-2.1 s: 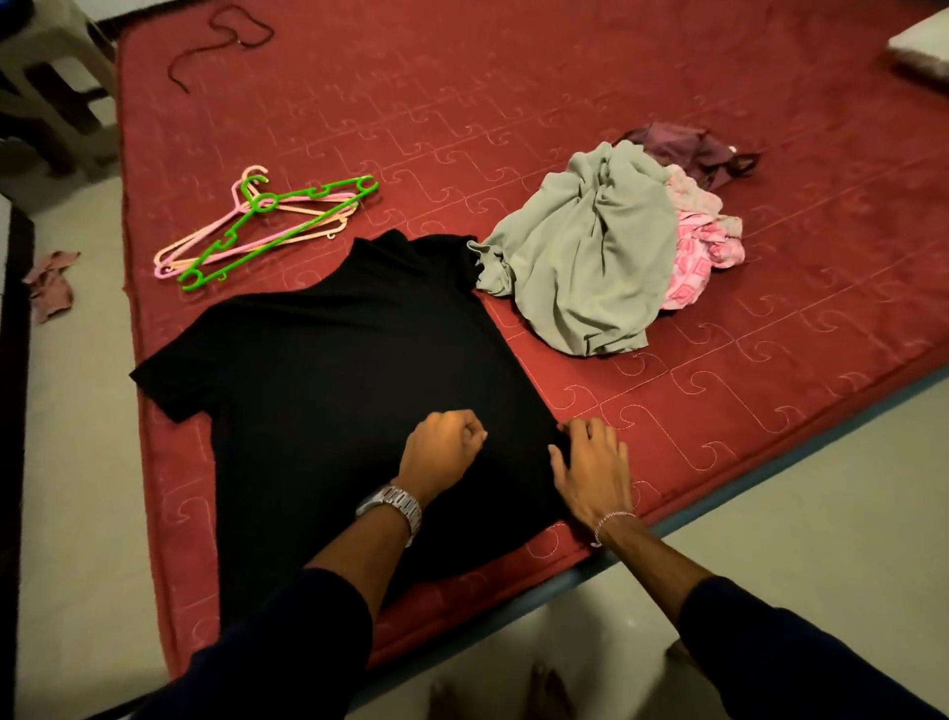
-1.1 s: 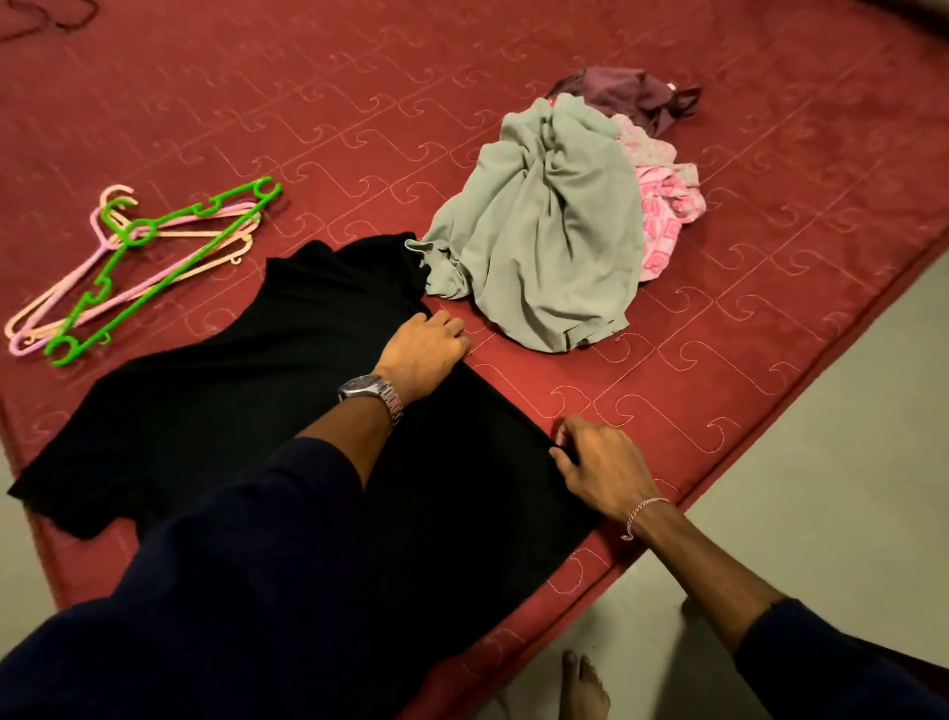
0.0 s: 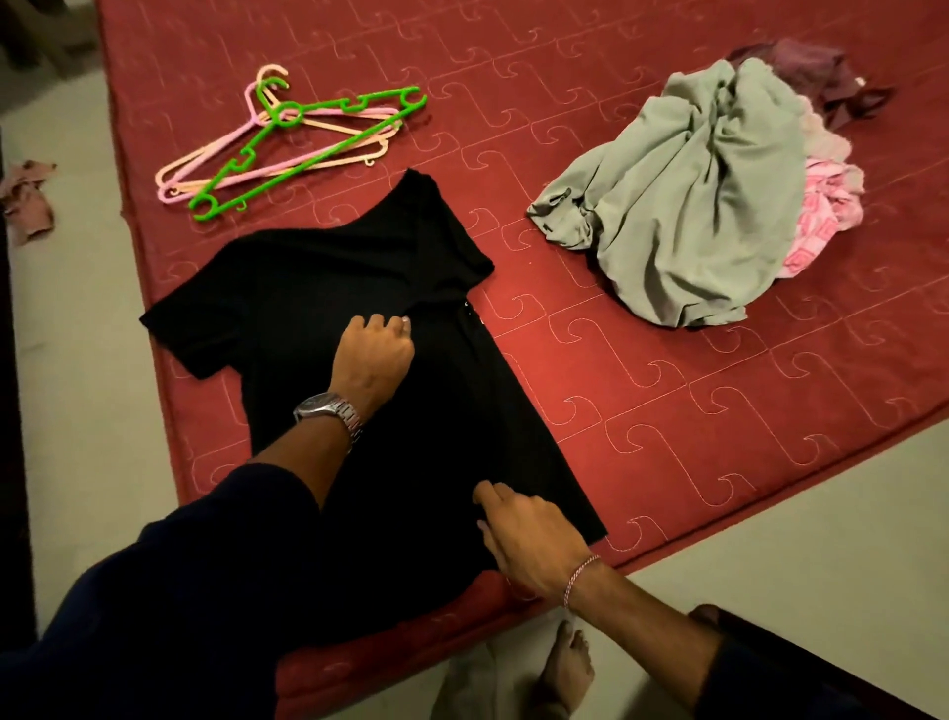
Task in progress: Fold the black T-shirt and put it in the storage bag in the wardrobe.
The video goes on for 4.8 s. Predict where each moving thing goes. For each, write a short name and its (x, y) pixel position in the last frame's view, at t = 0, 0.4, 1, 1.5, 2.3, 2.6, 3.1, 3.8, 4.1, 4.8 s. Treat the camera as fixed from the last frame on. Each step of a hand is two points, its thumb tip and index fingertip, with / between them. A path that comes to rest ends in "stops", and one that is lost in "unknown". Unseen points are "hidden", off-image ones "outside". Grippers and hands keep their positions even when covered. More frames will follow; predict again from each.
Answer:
black T-shirt: (389, 416) (399, 428) (392, 389) (378, 326) (390, 320) (393, 329) (373, 346) stops
left hand: (398, 350)/(404, 309) (420, 348)/(405, 338) (394, 267)/(395, 253) (379, 137)/(406, 198) (410, 162)/(411, 172) (412, 174)/(399, 175) (373, 222)/(358, 223) (348, 193)/(354, 181) (394, 209)/(384, 209) (372, 216)/(378, 217)
right hand: (475, 522)/(476, 496) (461, 441)/(471, 418) (454, 250)/(472, 254) (384, 218)/(369, 217) (419, 224)/(441, 214) (433, 233)/(453, 211) (353, 294)/(368, 262) (412, 225)/(410, 200) (423, 211)/(429, 234) (429, 222)/(438, 247)

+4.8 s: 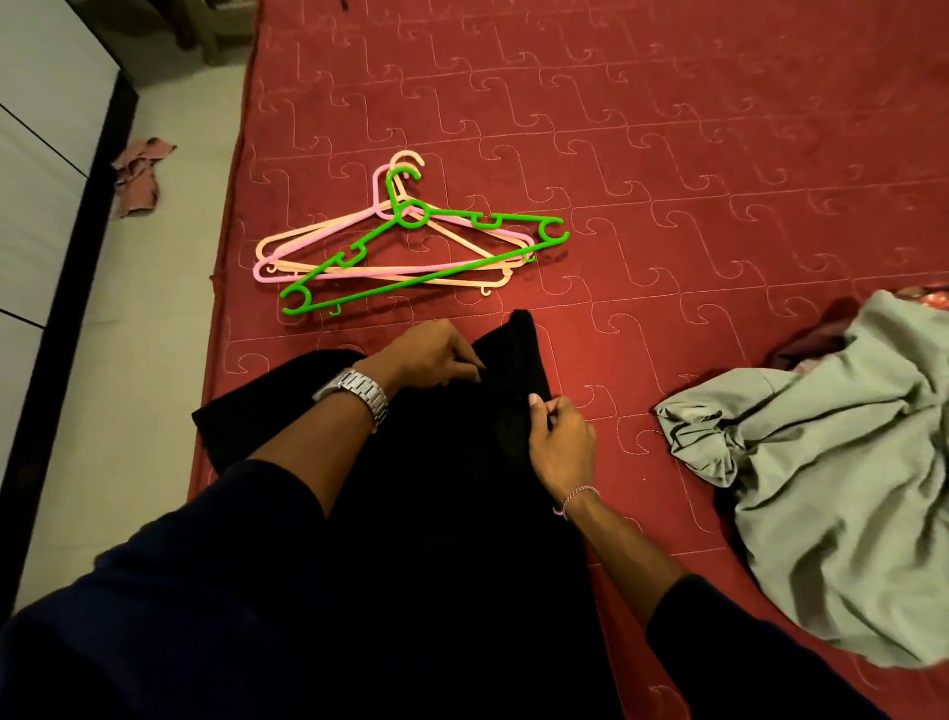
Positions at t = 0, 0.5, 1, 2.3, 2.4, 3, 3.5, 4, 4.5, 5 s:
black T-shirt: (442, 531) (448, 526) (403, 538) (401, 585) (402, 594) (395, 635) (426, 680) (475, 637) (481, 646) (484, 605)
left hand: (475, 372)/(481, 371) (502, 347)/(476, 348) (327, 372)/(305, 349) (243, 570)/(240, 597) (257, 623)/(248, 646) outside outside outside outside (340, 584)/(326, 591)
right hand: (538, 395)/(540, 424) (541, 418)/(547, 418) (418, 407)/(420, 378) (271, 554)/(299, 537) (274, 583)/(302, 578) (265, 627)/(274, 631) (341, 619)/(350, 620) (459, 596)/(470, 610) (461, 625)/(475, 613) (406, 583)/(407, 543)

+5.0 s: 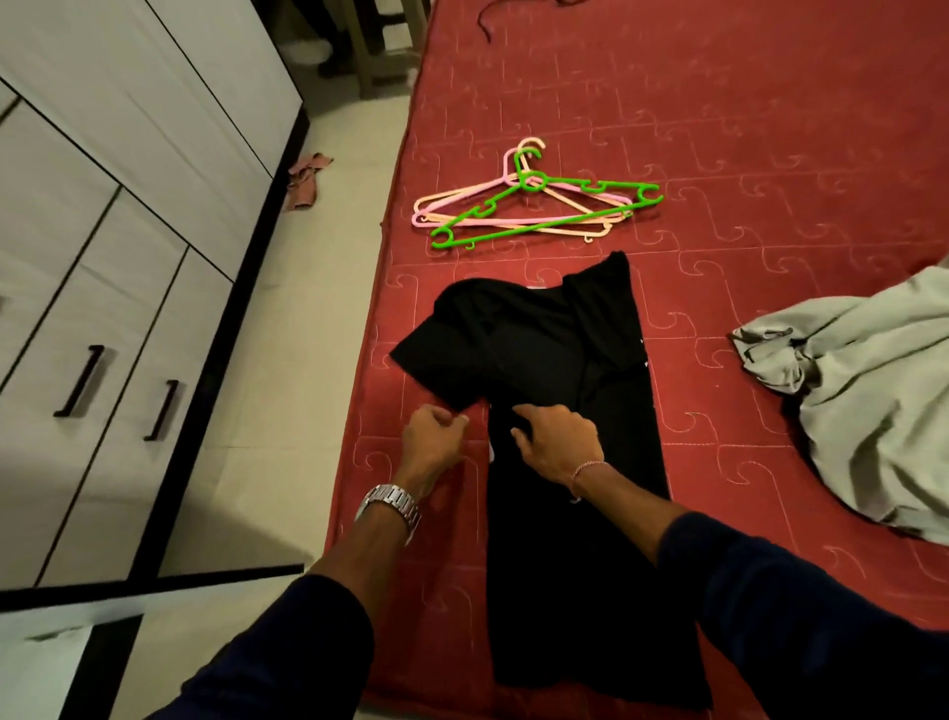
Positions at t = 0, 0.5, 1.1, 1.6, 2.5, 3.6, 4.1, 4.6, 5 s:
black T-shirt: (571, 453) (565, 423) (568, 406) (569, 403) (565, 392) stops
left hand: (466, 418)/(454, 423) (447, 332)/(441, 337) (455, 302)/(459, 293) (435, 306)/(435, 293) (461, 288)/(462, 270) (467, 262)/(467, 260) (490, 270)/(492, 267) (478, 251)/(465, 264) (524, 314)/(509, 287)
right hand: (513, 425)/(514, 403) (496, 374)/(498, 390) (556, 286)/(556, 297) (488, 297)/(497, 291) (522, 299)/(510, 294) (561, 305)/(558, 290) (568, 301)/(550, 285) (576, 264)/(583, 293) (579, 282)/(581, 297)

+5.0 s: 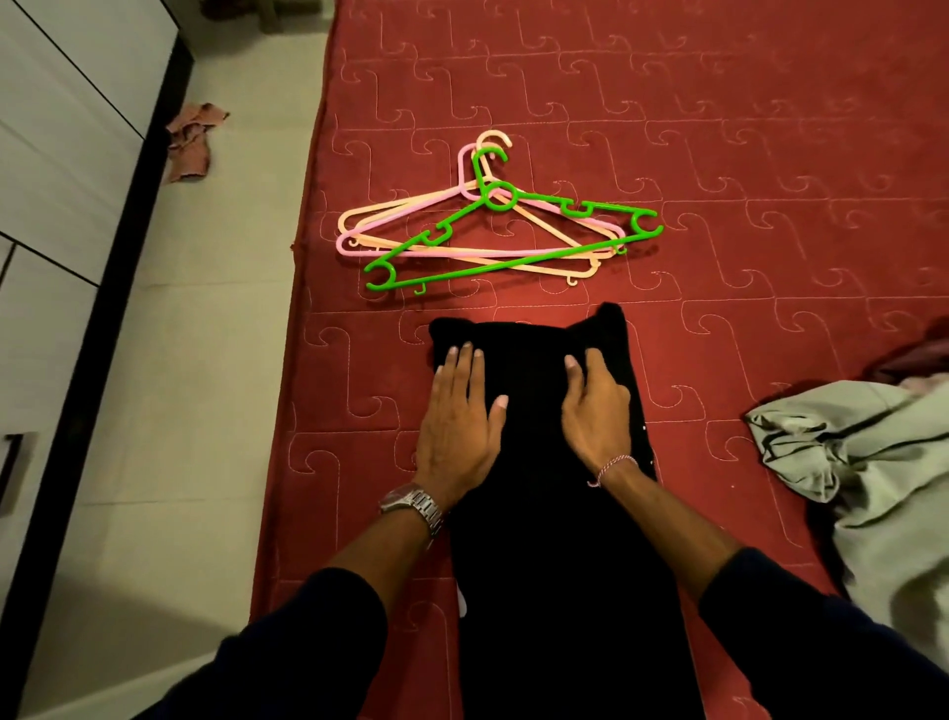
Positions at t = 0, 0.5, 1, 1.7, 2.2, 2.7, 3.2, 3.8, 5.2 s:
black T-shirt: (559, 505) (564, 509) (559, 508) (564, 529) (569, 540) (567, 557) (580, 588) (596, 654) outside
left hand: (499, 396)/(475, 353) (530, 424)/(491, 342) (476, 370)/(477, 373) (515, 425)/(544, 397) (545, 431)/(546, 418) (553, 473)/(562, 463) (590, 633)/(562, 620) outside outside
right hand: (572, 360)/(573, 379) (583, 358)/(604, 362) (505, 370)/(518, 367) (522, 481)/(551, 460) (564, 492)/(590, 492) (565, 515)/(564, 480) (576, 687)/(598, 663) outside outside

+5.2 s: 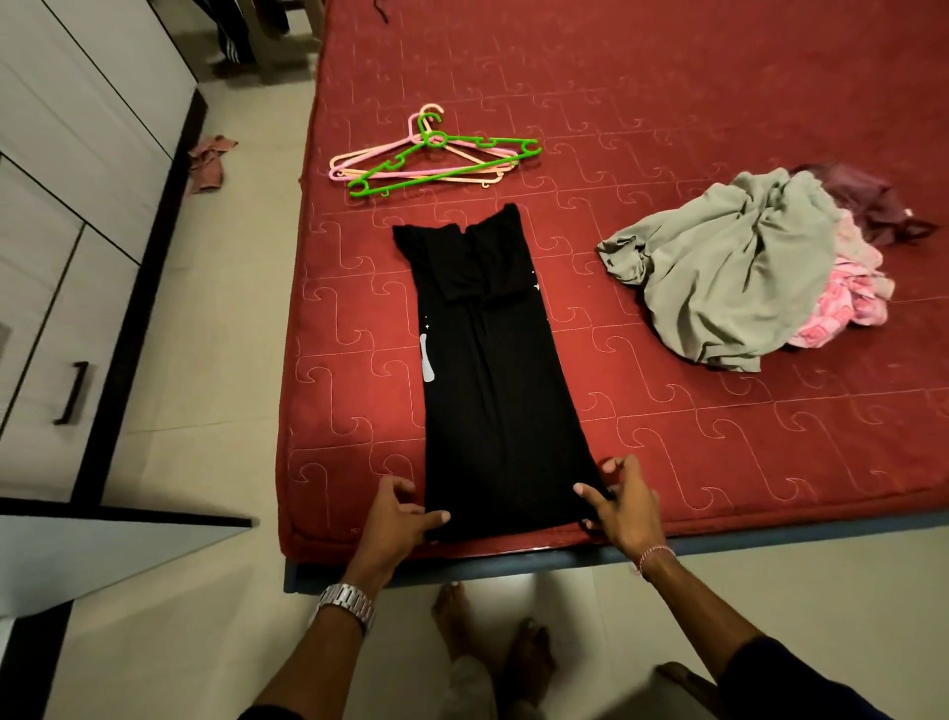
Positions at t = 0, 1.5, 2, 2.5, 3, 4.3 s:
black T-shirt: (494, 371) (487, 340) (493, 345) (484, 325) (484, 328) (477, 312)
left hand: (447, 519)/(419, 490) (433, 437)/(416, 431) (444, 442)/(433, 417) (415, 355)/(412, 350) (449, 409)/(453, 364) (418, 276)/(413, 308)
right hand: (579, 488)/(601, 475) (582, 428)/(594, 418) (592, 409)/(586, 419) (550, 334)/(558, 325) (546, 392)/(533, 345) (529, 274)/(542, 293)

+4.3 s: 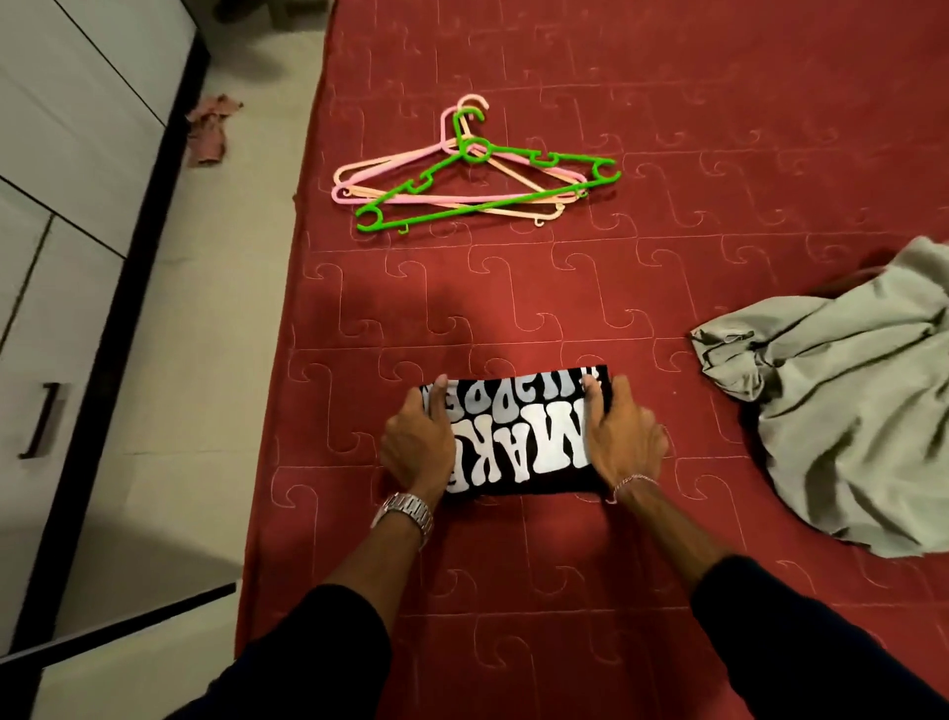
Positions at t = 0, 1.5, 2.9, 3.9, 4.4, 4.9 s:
black T-shirt: (519, 430) (497, 410) (555, 478) stops
left hand: (440, 376)/(432, 414) (364, 375)/(403, 407) (468, 417)/(466, 414) (614, 496)/(598, 462) (608, 459)/(596, 479) (583, 446)/(573, 446)
right hand: (595, 381)/(610, 404) (572, 378)/(551, 357) (614, 420)/(609, 411) (618, 440)/(607, 421) (625, 421)/(620, 417) (640, 424)/(644, 425)

